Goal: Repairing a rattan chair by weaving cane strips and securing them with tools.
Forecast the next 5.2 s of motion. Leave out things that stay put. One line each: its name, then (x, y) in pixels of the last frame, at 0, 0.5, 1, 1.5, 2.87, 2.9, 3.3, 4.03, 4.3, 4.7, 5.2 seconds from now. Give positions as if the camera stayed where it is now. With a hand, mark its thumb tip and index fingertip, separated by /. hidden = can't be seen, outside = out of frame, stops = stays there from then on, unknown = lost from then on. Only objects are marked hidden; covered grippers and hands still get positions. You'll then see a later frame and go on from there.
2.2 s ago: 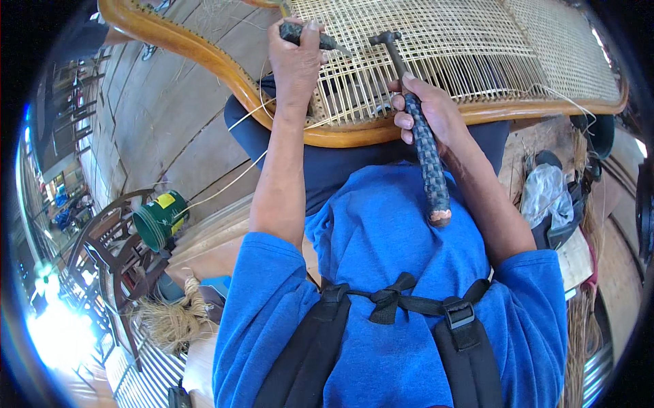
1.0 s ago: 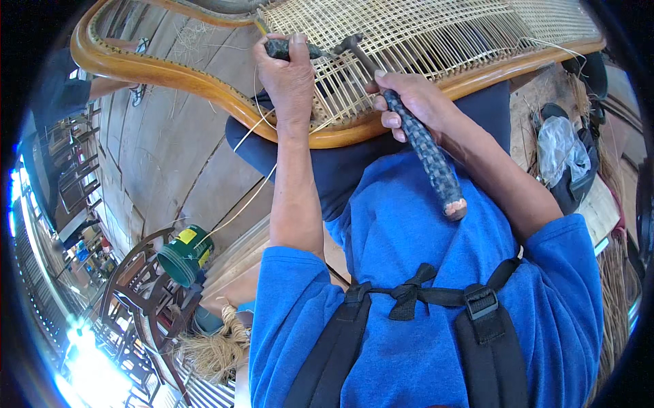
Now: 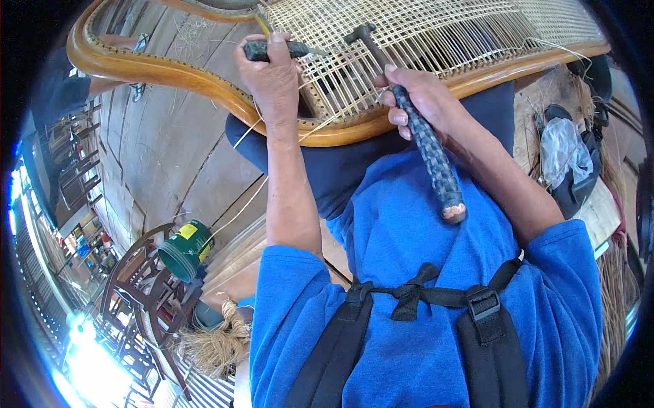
hammer with wrapped handle: (412, 114) (402, 111) (401, 119) (405, 95) (389, 79) (401, 76) (430, 86) (422, 85) (410, 87) (530, 97) (547, 148)
awl with wrapped handle: (284, 50) (288, 46) (289, 51) (283, 39) (285, 18) (282, 20) (300, 24) (298, 25) (304, 22) (528, 94) (534, 173)
left hand: (283, 34)/(271, 37) (287, 34)/(273, 36) (284, 38)/(270, 41) (282, 26)/(268, 30) (289, 5)/(272, 9) (286, 5)/(269, 9) (306, 10)/(292, 13) (302, 15)/(294, 19) (317, 8)/(301, 12) (526, 148)/(532, 139) (343, 85)/(330, 72)
right hand: (387, 70)/(379, 90) (375, 67)/(369, 88) (372, 74)/(367, 94) (377, 53)/(368, 68) (366, 38)/(357, 55) (379, 33)/(368, 50) (409, 43)/(399, 59) (396, 47)/(386, 61) (387, 47)/(381, 62) (542, 86)/(510, 71) (536, 146)/(540, 146)

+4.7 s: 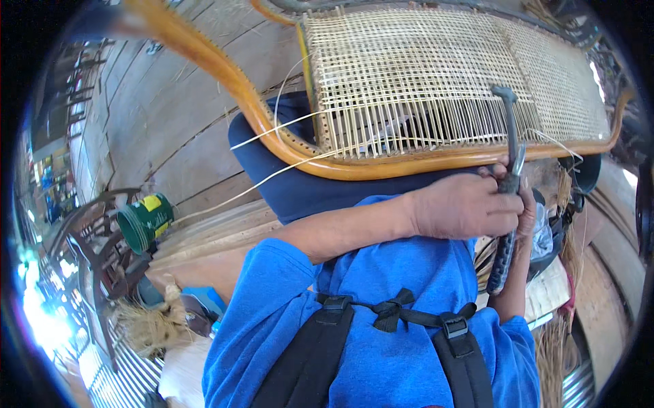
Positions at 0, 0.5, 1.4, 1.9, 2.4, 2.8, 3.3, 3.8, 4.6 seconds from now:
rattan chair with wooden frame: (424, 87) (424, 87) (403, 85) (398, 86) (424, 107) (423, 90) (422, 81) stops
hammer with wrapped handle: (511, 184) (515, 222) hidden hidden hidden (492, 212) stops
awl with wrapped handle: (510, 182) (494, 242) hidden hidden hidden (520, 201) stops
knife with dark handle: hidden hidden (408, 134) (383, 149) (562, 192) (491, 246) (490, 239) stops
shears with black loop handle: hidden hidden hidden hidden hidden (505, 274) (505, 274) (497, 272) (505, 232)
long pale cane strip: (281, 126) (281, 126) (281, 126) (281, 126) (291, 120) (297, 116) (305, 111) (297, 117) (309, 114)
left hand: (492, 225)/(499, 220) (354, 127)/(347, 111) (318, 122)/(309, 124) (322, 121)/(313, 123) (334, 116)/(313, 95) (327, 109)/(311, 87) (298, 110)/(281, 106) (291, 116)/(277, 117) (307, 113)/(298, 113)
right hand: (525, 177)/(502, 156) (504, 219)/(507, 219) (423, 141)/(406, 121) (400, 136)/(410, 133) (548, 202)/(540, 201) (491, 249)/(495, 247) (473, 241)/(473, 238) (487, 252)/(493, 254) (521, 219)/(500, 208)

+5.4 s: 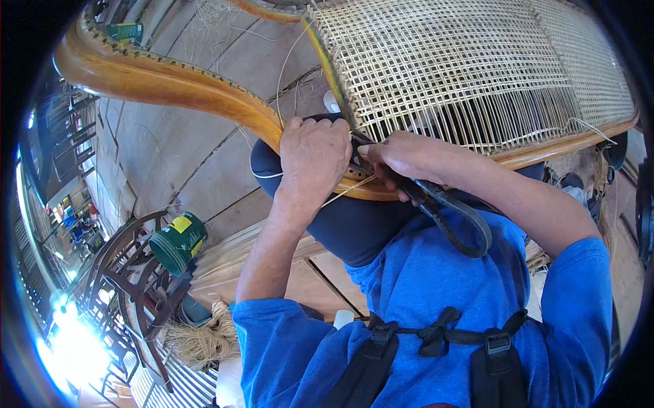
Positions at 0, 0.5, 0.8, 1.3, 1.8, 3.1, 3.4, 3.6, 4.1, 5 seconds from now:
shears with black loop handle: (419, 194) (463, 171) (537, 240) (526, 245) stops
small stick with white glue tip: hidden hidden hidden hidden hidden hidden (589, 179) (551, 170) (347, 146) (360, 131)
long pale cane strip: (349, 134) (357, 128) (373, 117) (344, 124) (327, 128) (332, 130) (394, 165) (389, 252) (291, 245) (301, 226)
left hand: (344, 134)/(337, 140) (342, 135)/(336, 137) (346, 115)/(342, 111) (324, 115)/(314, 122) (310, 121)/(302, 129) (318, 126)/(309, 134) (374, 160)/(367, 152) (475, 207)/(472, 193) (355, 159)/(367, 157) (365, 145)/(376, 144)
right hand: (364, 154)/(386, 179) (428, 156)/(446, 180) (534, 211)/(534, 215) (575, 173)/(574, 169) (581, 110)/(581, 112) (582, 121)/(578, 121) (590, 190)/(587, 190) (550, 182)/(550, 181) (378, 116)/(372, 111) (373, 113)/(362, 94)

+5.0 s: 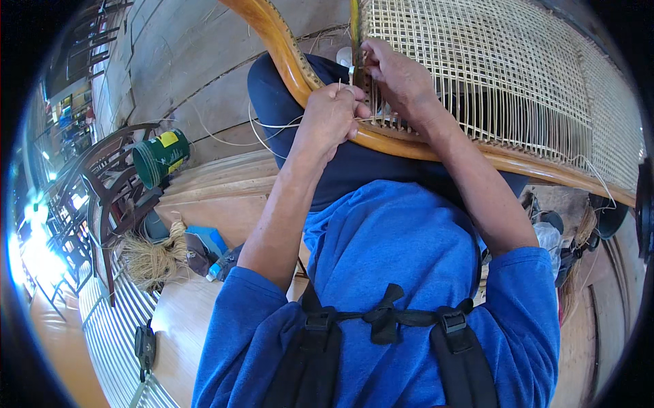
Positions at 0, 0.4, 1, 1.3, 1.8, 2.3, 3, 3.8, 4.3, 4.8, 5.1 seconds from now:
small stick with white glue tip: (350, 80) (357, 80) (334, 82) (287, 92) (268, 99) (261, 97) (379, 109) (573, 188) (576, 195) stops
long pale cane strip: (261, 138) (258, 133) (260, 129) (241, 121) (235, 120) (237, 120) hidden hidden hidden hidden hidden
left hand: (351, 92)/(363, 97) (356, 92)/(367, 98) (337, 102)/(352, 104) (292, 111)/(305, 102) (272, 115)/(281, 103) (268, 112)/(278, 101) (376, 132)/(395, 127) (317, 63)/(317, 61) (327, 82)/(338, 63) stops
right hand: (370, 70)/(366, 50) (372, 70)/(369, 46) (376, 66)/(370, 54) (391, 70)/(378, 57) (401, 68)/(389, 60) (396, 67)/(385, 60) (434, 125)/(428, 108) (566, 198)/(564, 201) (506, 239)/(503, 240) (509, 233)/(506, 230) (522, 251)/(517, 248)

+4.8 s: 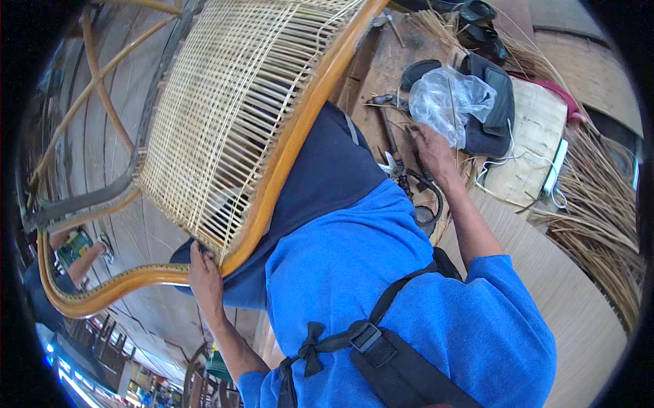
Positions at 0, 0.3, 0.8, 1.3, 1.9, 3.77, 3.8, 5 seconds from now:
shears with black loop handle: (414, 187) (414, 187) (414, 187) (414, 187) (414, 187) (198, 148) (196, 149) (223, 145)
left hand: (204, 258)/(196, 242) (203, 258)/(195, 242) (206, 260)/(197, 245) (207, 249)/(194, 234) (174, 288)/(175, 282) (149, 144)/(151, 145) (149, 144)/(151, 145) (145, 219)/(148, 221)
right hand: (413, 134)/(412, 134) (440, 124)/(437, 128) (476, 119)/(471, 115) (440, 109)/(434, 108) (362, 36)/(354, 39) (167, 146)/(181, 161) (164, 147)/(177, 162) (191, 151)/(222, 160)

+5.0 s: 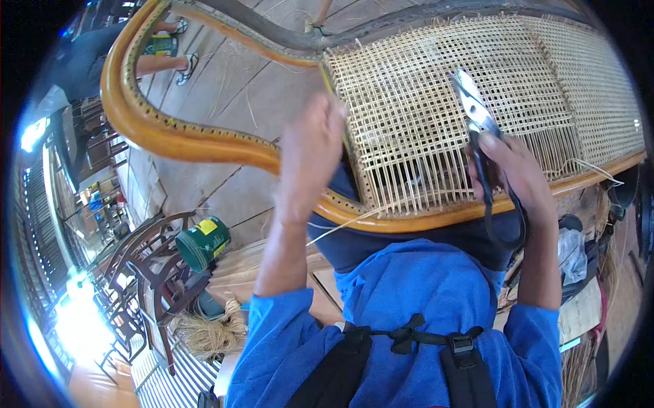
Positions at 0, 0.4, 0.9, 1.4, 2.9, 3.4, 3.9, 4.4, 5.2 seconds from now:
shears with black loop handle: (488, 153) (502, 216) (502, 213) (502, 213) (507, 212) (439, 177) (465, 76) (433, 59) (427, 49)
left hand: (340, 103)/(331, 105) (353, 167)/(351, 170) (345, 161)/(344, 165) (356, 159)/(351, 159) (341, 145)/(335, 149) (385, 122)/(390, 129) outside/(345, 14) (356, 39)/(352, 43) (355, 43)/(357, 47)
right hand: (481, 133)/(474, 158) (503, 198)/(489, 204) (505, 193)/(489, 200) (508, 192)/(489, 199) (513, 191)/(492, 200) (421, 194)/(427, 182) (451, 89)/(460, 98) (403, 59)/(416, 52) (392, 62)/(406, 48)

